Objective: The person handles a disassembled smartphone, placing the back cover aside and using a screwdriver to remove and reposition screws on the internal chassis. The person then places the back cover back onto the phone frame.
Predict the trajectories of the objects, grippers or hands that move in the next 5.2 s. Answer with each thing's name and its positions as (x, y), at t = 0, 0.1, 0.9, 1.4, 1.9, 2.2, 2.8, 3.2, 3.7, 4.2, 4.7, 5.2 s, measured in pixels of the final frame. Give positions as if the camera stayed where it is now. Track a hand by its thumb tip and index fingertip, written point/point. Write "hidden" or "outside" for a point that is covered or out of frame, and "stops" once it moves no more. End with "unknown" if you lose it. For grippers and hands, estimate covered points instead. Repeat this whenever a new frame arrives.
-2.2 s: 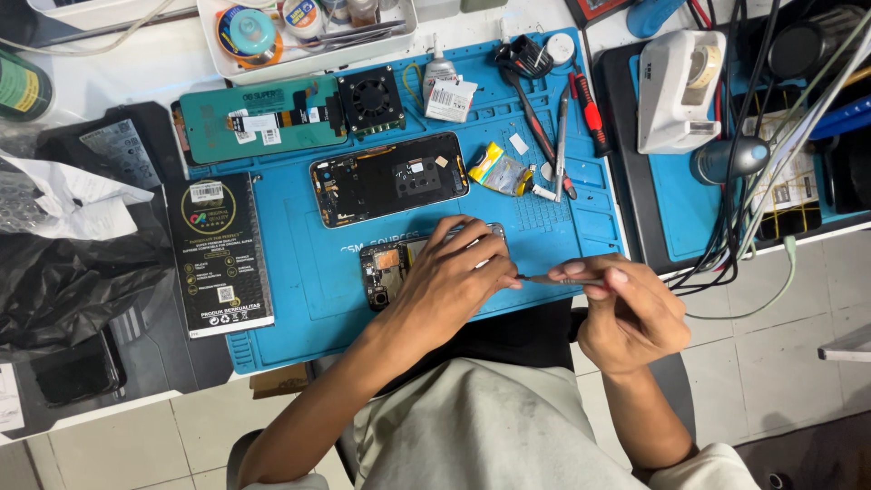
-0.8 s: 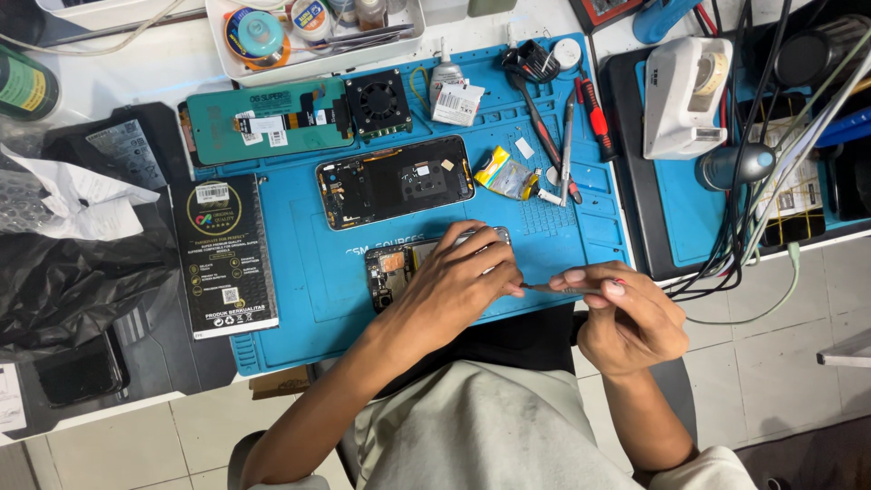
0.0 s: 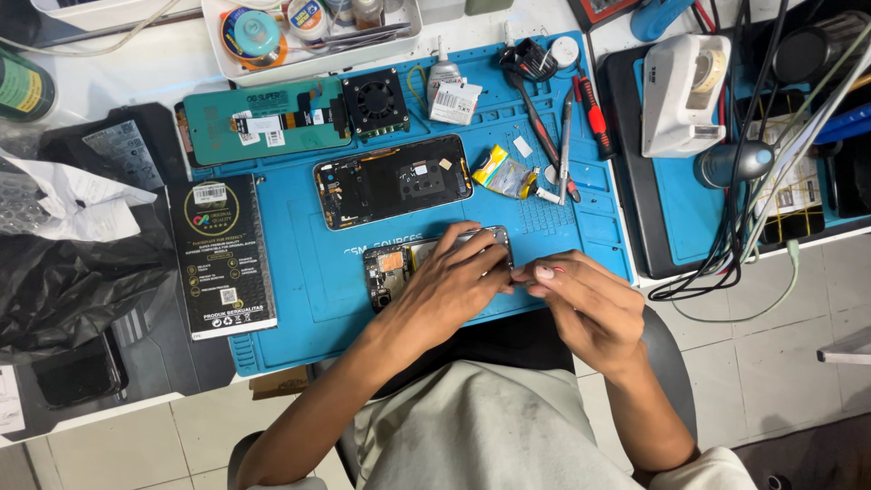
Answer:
precision screwdriver with red cap: (533, 276) (534, 276) (547, 281) (534, 279) (525, 289) (525, 292) (525, 296) (523, 286) (519, 295) (516, 286) (548, 256) (533, 202)
left hand: (502, 292)/(504, 279) (503, 292)/(506, 279) (502, 295)/(505, 285) (477, 276)/(490, 268) (401, 187)/(403, 178) (396, 180)/(396, 169) (395, 182)/(393, 181) (427, 218)/(418, 207) (379, 213)/(382, 208) (361, 240)/(362, 236) (344, 243)/(306, 158) (344, 242)/(312, 150)
right hand: (535, 277)/(538, 263) (535, 277)/(539, 261) (551, 277)/(567, 258) (537, 280)/(544, 264) (530, 291)/(530, 282) (512, 311)/(521, 292) (514, 312)/(525, 295) (511, 302)/(519, 280) (510, 305)/(525, 291) (513, 289)/(517, 281) (574, 251)/(585, 223) (507, 209)/(511, 155)

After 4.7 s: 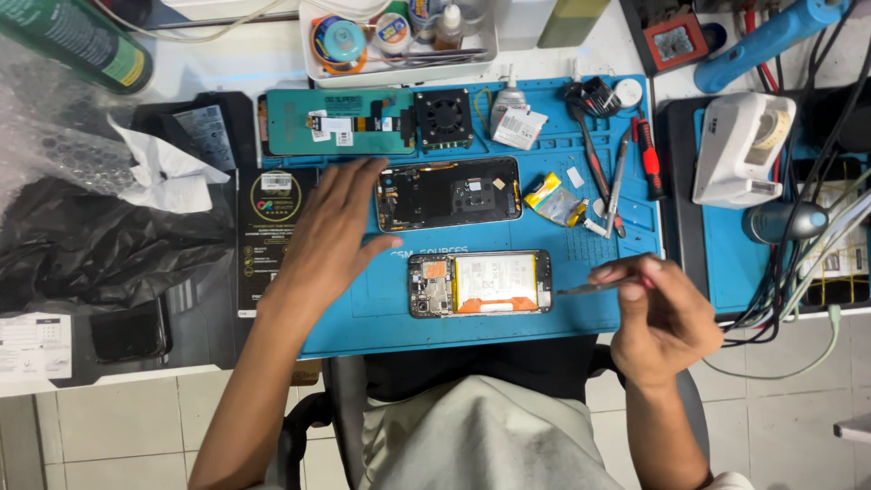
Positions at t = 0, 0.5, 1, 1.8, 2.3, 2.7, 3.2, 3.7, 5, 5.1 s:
precision screwdriver with red cap: (602, 286) (591, 232) (578, 195) (595, 221) (600, 279) (601, 285) (617, 256) (603, 250) (589, 248) (590, 251)
phone housing frame with black board cover: (448, 193) (446, 195) (447, 192) (476, 218) (484, 282) (486, 284) (448, 296) (466, 293) stops
left hand: (395, 244)/(376, 159) (396, 244)/(382, 153) (398, 243)/(383, 153) (410, 263)/(400, 178) (437, 314)/(424, 194) (444, 338)/(442, 230) (425, 344)/(411, 256) (431, 339)/(429, 256) (523, 264)/(526, 237) (533, 269)/(534, 242)
right hand: (629, 285)/(644, 259) (563, 234)/(576, 184) (538, 205)/(553, 146) (559, 226)/(561, 189) (577, 259)/(575, 260) (563, 267)/(568, 260) (621, 252)/(624, 223) (617, 245)/(632, 231) (575, 261)/(598, 213) (609, 252)/(595, 204)

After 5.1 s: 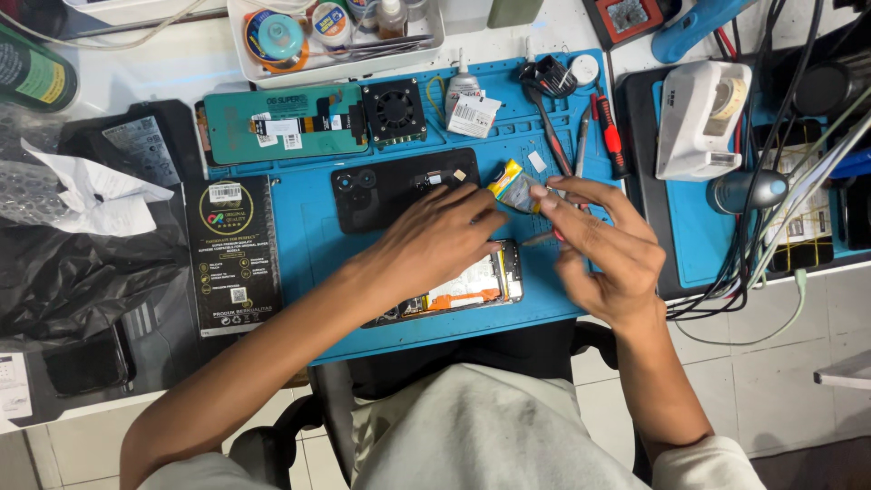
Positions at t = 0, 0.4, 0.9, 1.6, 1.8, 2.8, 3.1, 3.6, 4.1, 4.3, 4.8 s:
precision screwdriver with red cap: (544, 237) (545, 239) (558, 237) (553, 234) (544, 239) (531, 250) (526, 248) (532, 244) (536, 244) (536, 244) (567, 250)
left hand: (496, 256)/(495, 228) (509, 273)/(510, 241) (514, 277)/(512, 247) (446, 219)/(445, 212) (430, 215)/(425, 206) (399, 209)/(415, 195) (430, 192)/(430, 181) (496, 285)/(495, 245) (500, 281)/(495, 251) (502, 278)/(496, 248) (499, 273)/(502, 258)
right hand: (565, 235)/(544, 188) (533, 244)/(551, 198) (552, 235)/(580, 194) (535, 235)/(561, 192) (527, 245)/(550, 206) (515, 270)/(537, 222) (530, 253)/(517, 217) (554, 251)/(536, 211) (542, 242)/(540, 204) (523, 253)/(540, 204) (564, 247)/(604, 203)

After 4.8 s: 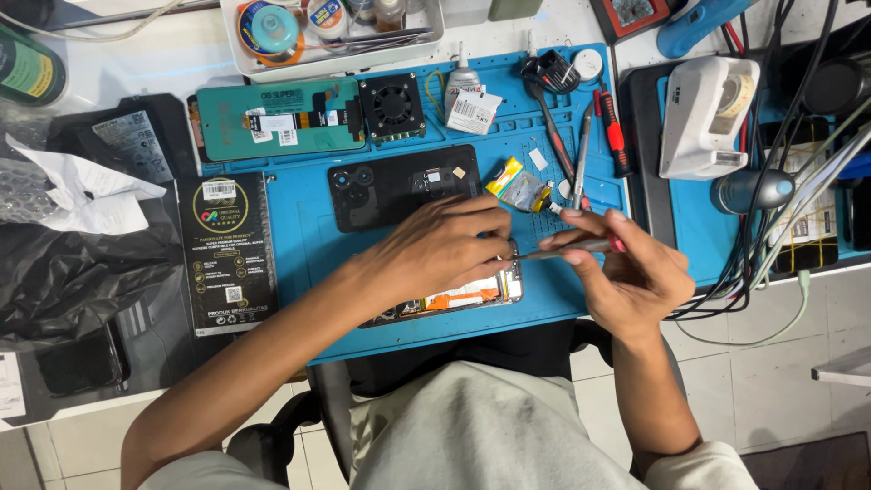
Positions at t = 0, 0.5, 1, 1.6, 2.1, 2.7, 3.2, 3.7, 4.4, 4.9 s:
precision screwdriver with red cap: (569, 250) (558, 250) (557, 253) (555, 252) (528, 265) (542, 264) (545, 262) (550, 259) (558, 263) (537, 271)
left hand: (499, 273)/(503, 257) (437, 214)/(431, 206) (425, 209)/(411, 199) (425, 210)/(410, 202) (417, 192)/(421, 189) (506, 292)/(510, 250) (512, 297)/(511, 262) (510, 293)/(508, 259) (476, 236)/(469, 228) (426, 202)/(417, 193)
right hand: (566, 248)/(607, 203) (552, 247)/(572, 204) (552, 251)/(569, 211) (545, 254)/(565, 215) (543, 273)/(531, 247) (564, 259)/(549, 233) (551, 253)/(558, 227) (533, 269)/(558, 228) (552, 266)/(572, 224) (542, 283)/(545, 259)

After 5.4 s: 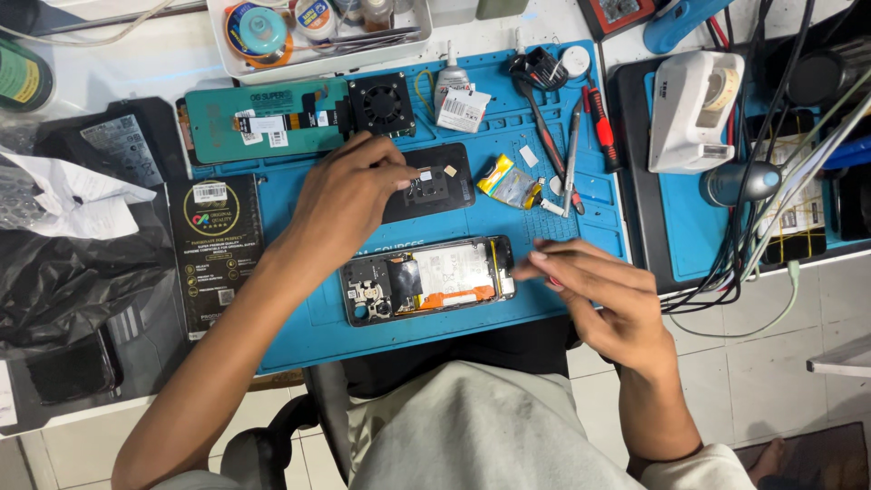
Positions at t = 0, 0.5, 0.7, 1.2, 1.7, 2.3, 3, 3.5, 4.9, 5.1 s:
precision screwdriver with red cap: (535, 275) (538, 273) (538, 274) (540, 271) (549, 271) (549, 276) (522, 284) (540, 304) (535, 299) (541, 296)
left hand: (394, 186)/(413, 176) (473, 275)/(476, 253) (496, 300)/(504, 264) (509, 304)/(507, 266) (513, 299)/(500, 282) (437, 214)/(436, 205) (413, 199)/(410, 191) (413, 197)/(423, 179) (506, 294)/(507, 269) (504, 294)/(504, 271)
right hand: (561, 287)/(533, 250) (556, 266)/(538, 238) (532, 282)/(540, 246) (537, 279)/(546, 243) (546, 268)/(567, 232) (539, 280)/(550, 243) (530, 299)/(536, 275) (542, 317)/(540, 297) (535, 305)/(545, 282) (555, 307)/(549, 280)

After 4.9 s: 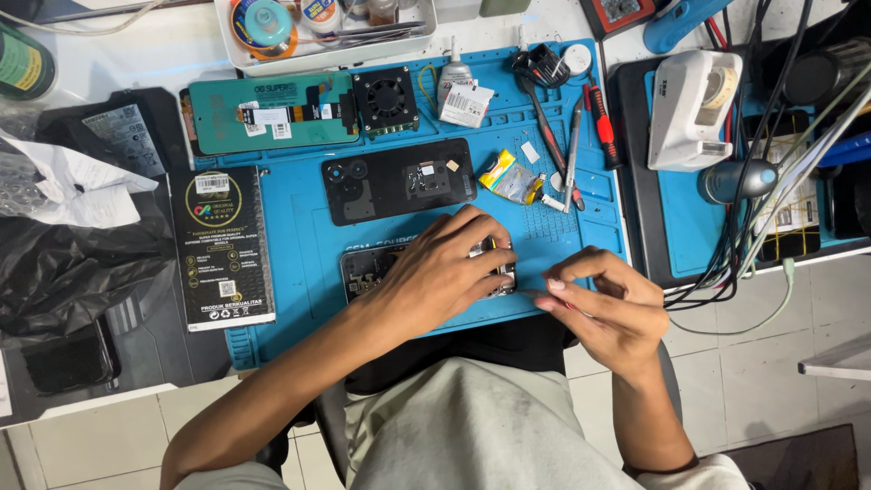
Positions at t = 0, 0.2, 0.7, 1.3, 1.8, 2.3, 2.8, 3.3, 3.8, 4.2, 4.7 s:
precision screwdriver with red cap: (538, 293) (544, 290) (542, 294) (549, 291) (560, 285) (567, 282) (567, 280) (549, 282) (526, 297) (532, 301) (533, 297)
left hand: (508, 289)/(509, 263) (506, 289)/(506, 265) (508, 295)/(511, 268) (508, 315)/(510, 287) (514, 308)/(502, 300) (489, 297)/(488, 279) (494, 286)/(484, 278) (412, 195)/(409, 189) (401, 191)/(398, 187) (387, 188)/(404, 177) (491, 312)/(494, 270)
right hand: (537, 299)/(548, 275) (557, 300)/(552, 273) (541, 320)/(549, 278) (540, 292)/(558, 259) (559, 292)/(588, 253) (570, 283)/(604, 250) (574, 277)/(606, 246) (544, 287)/(561, 254) (519, 313)/(527, 291) (525, 320)/(532, 281) (549, 285)/(536, 268)

